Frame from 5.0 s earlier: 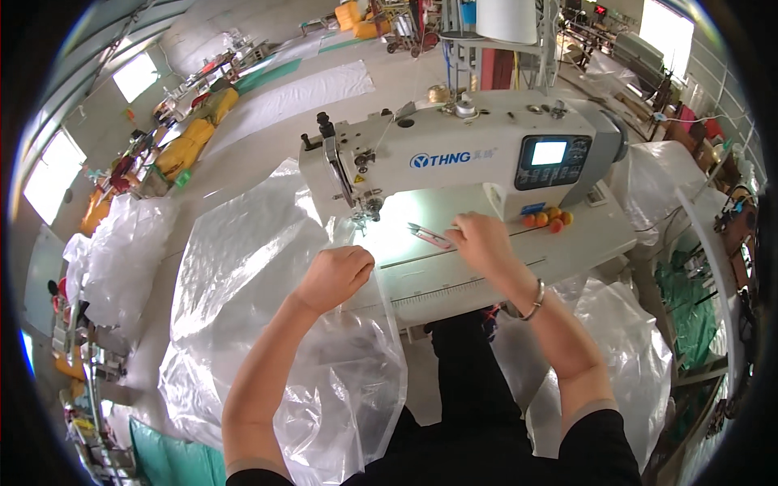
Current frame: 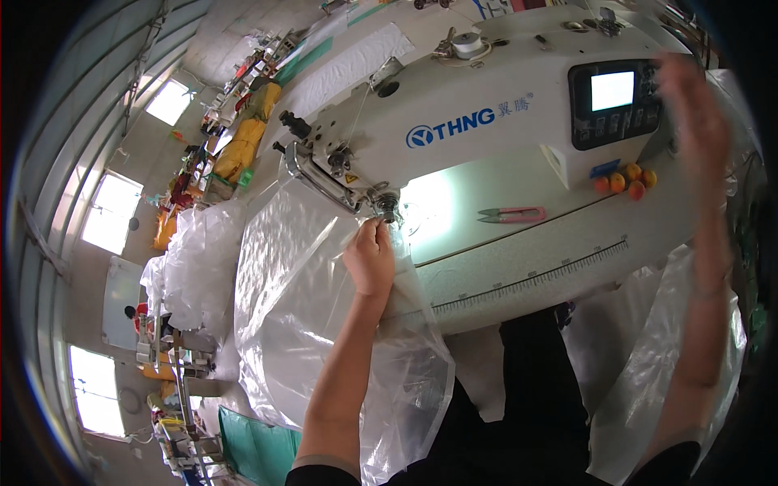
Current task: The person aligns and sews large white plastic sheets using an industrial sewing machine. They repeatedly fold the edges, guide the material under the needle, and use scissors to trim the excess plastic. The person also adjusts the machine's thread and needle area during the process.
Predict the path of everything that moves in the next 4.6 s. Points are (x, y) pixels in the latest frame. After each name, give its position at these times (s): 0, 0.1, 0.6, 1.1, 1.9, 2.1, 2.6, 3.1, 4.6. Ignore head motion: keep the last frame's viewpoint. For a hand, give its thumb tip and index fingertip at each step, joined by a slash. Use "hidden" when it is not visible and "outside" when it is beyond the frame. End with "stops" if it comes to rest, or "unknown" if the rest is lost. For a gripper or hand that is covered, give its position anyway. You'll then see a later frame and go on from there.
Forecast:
right hand: (628, 118)/(622, 96) (511, 207)/(511, 205) (408, 214)/(414, 208) (412, 212)/(414, 212) (410, 212)/(414, 210) (408, 213)/(417, 215) (408, 213)/(412, 211) (410, 216)/(417, 215) (420, 197)/(432, 202)

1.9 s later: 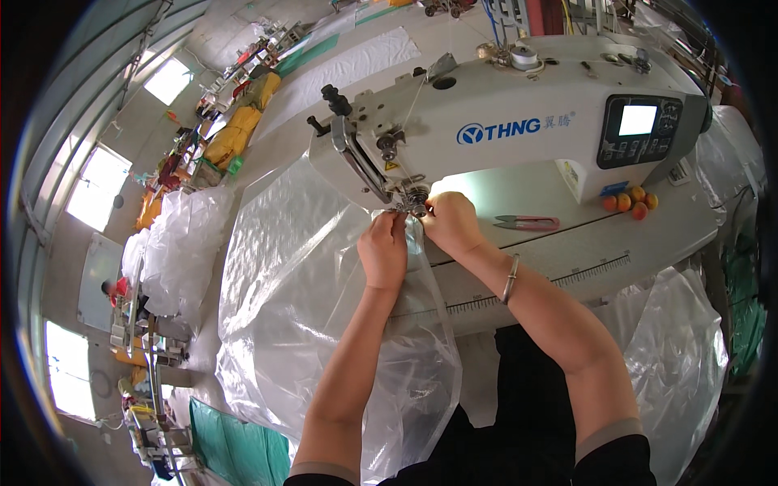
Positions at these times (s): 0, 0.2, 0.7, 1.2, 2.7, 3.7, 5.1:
large translucent white plastic sheet: (326, 318) (326, 318) (325, 317) (326, 317) (334, 308) (337, 305) (320, 322)
left hand: (397, 220)/(396, 219) (394, 220)/(394, 218) (394, 222)/(396, 222) (399, 220)/(394, 221) (399, 228)/(395, 229) (401, 223)/(396, 232) (420, 262)/(427, 254)
right hand: (419, 214)/(422, 212) (417, 214)/(425, 217) (418, 215)/(421, 213) (419, 217)/(425, 218) (431, 199)/(442, 206) (426, 203)/(418, 185) (441, 273)/(444, 267)

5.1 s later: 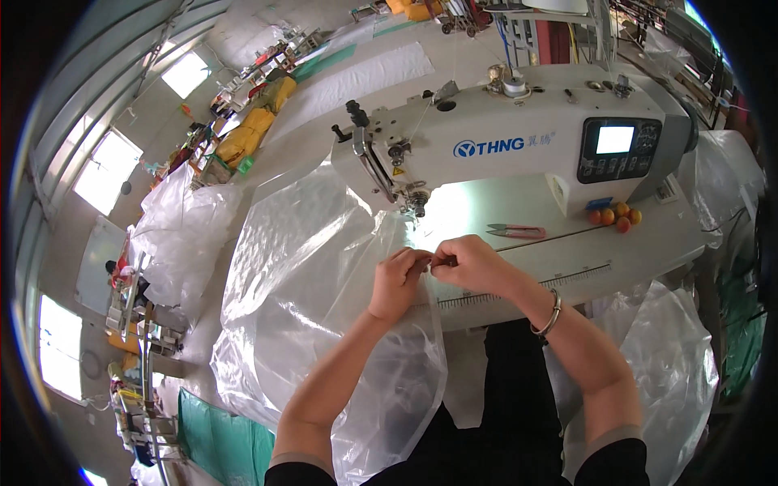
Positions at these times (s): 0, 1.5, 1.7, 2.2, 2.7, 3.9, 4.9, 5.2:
large translucent white plastic sheet: (322, 310) (324, 324) (326, 328) (315, 326) (314, 302) (329, 300) (321, 303) (316, 304)
left hand: (418, 262)/(425, 255) (397, 446)/(408, 413) (408, 441)/(409, 429) (440, 314)/(435, 283) (424, 294)/(422, 264) (416, 279)/(414, 256) (410, 290)/(415, 272) (410, 309)/(416, 288)
right hand: (436, 272)/(439, 268) (448, 312)/(454, 304) (449, 358)/(454, 348) (436, 363)/(431, 374) (417, 351)/(414, 359) (400, 358)/(399, 368) (403, 353)/(402, 359) (409, 359)/(409, 365)

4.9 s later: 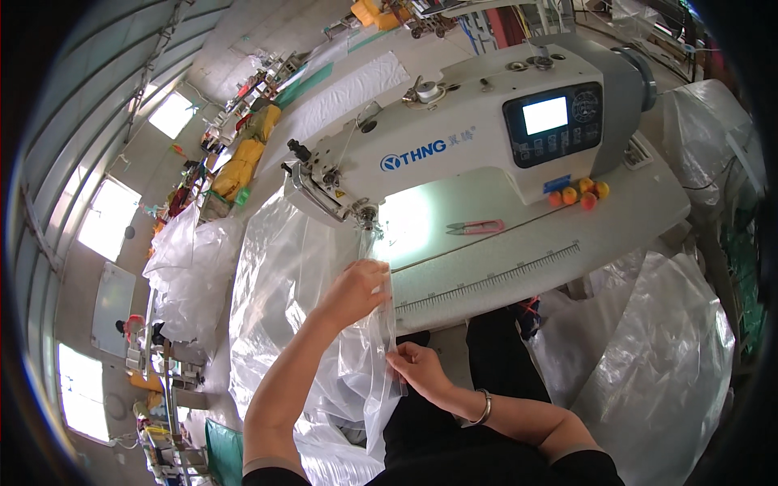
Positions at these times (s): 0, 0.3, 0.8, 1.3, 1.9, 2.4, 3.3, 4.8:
left hand: (386, 295)/(389, 279) (388, 313)/(391, 293) (392, 313)/(396, 297) (398, 304)/(396, 289) (389, 264)/(387, 251) (386, 263)/(386, 250) (353, 240)/(353, 225) (323, 263)/(322, 261)
right hand: (388, 355)/(389, 361) (394, 360)/(396, 366) (414, 361)/(414, 334) (411, 346)/(405, 320) (408, 306)/(405, 286) (404, 304)/(403, 284) (407, 276)/(407, 261) (424, 233)/(432, 233)

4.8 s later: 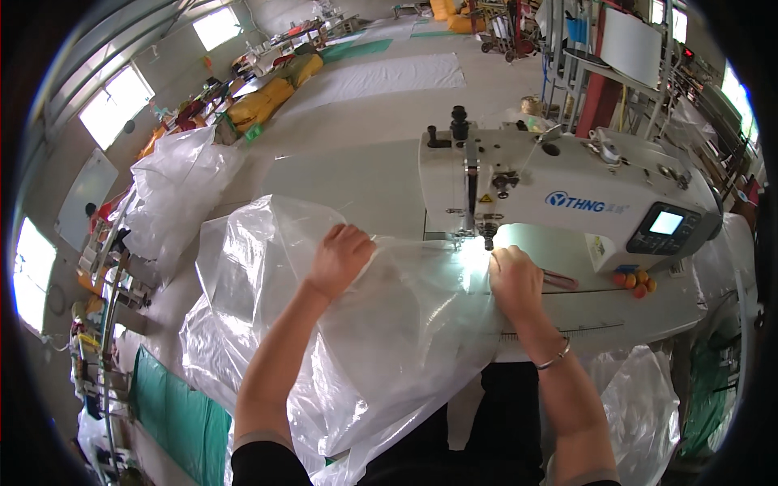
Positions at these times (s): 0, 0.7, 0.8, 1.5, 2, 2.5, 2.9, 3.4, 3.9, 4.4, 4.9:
large translucent white plastic sheet: (334, 322) (341, 325) (336, 327) (319, 333) (298, 320) (323, 315) (281, 309) (269, 299) (256, 299) (275, 305) (292, 334)
left hand: (368, 249)/(369, 247) (366, 265)/(366, 266) (358, 257)/(358, 251) (329, 391)/(341, 368) (338, 389)/(330, 376) (354, 368)/(348, 355) (175, 270)/(171, 271) (258, 323)/(233, 304) (197, 263)/(197, 255) (347, 452)/(349, 446) (288, 467)/(294, 462)
right hand: (493, 260)/(500, 263) (499, 263)/(502, 254) (500, 263)/(502, 258) (480, 293)/(491, 262) (399, 393)/(401, 391) (442, 446)/(440, 451) (356, 420)/(356, 440) (375, 367)/(378, 347) (354, 328)/(328, 298) (325, 390)/(314, 374) (379, 353)/(391, 323)

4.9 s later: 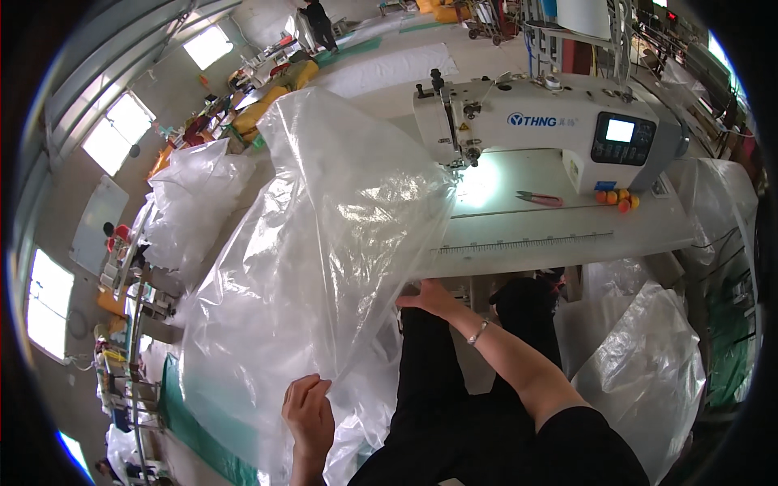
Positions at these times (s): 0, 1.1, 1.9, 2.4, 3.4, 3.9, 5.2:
large translucent white plastic sheet: (322, 273) (329, 280) (343, 293) (350, 290) (351, 281) (349, 284) (352, 287)
left hand: (321, 397)/(327, 387) (321, 405)/(331, 397) (409, 424)/(417, 401) (454, 242)/(449, 214) (455, 221)/(457, 199) (456, 222)/(457, 202) (445, 220)/(454, 193)
right hand: (399, 294)/(407, 268) (379, 404)/(376, 402) (431, 333)/(412, 336) (454, 343)/(444, 352) (466, 211)/(473, 201) (468, 210)/(472, 210) (466, 211)/(466, 206)

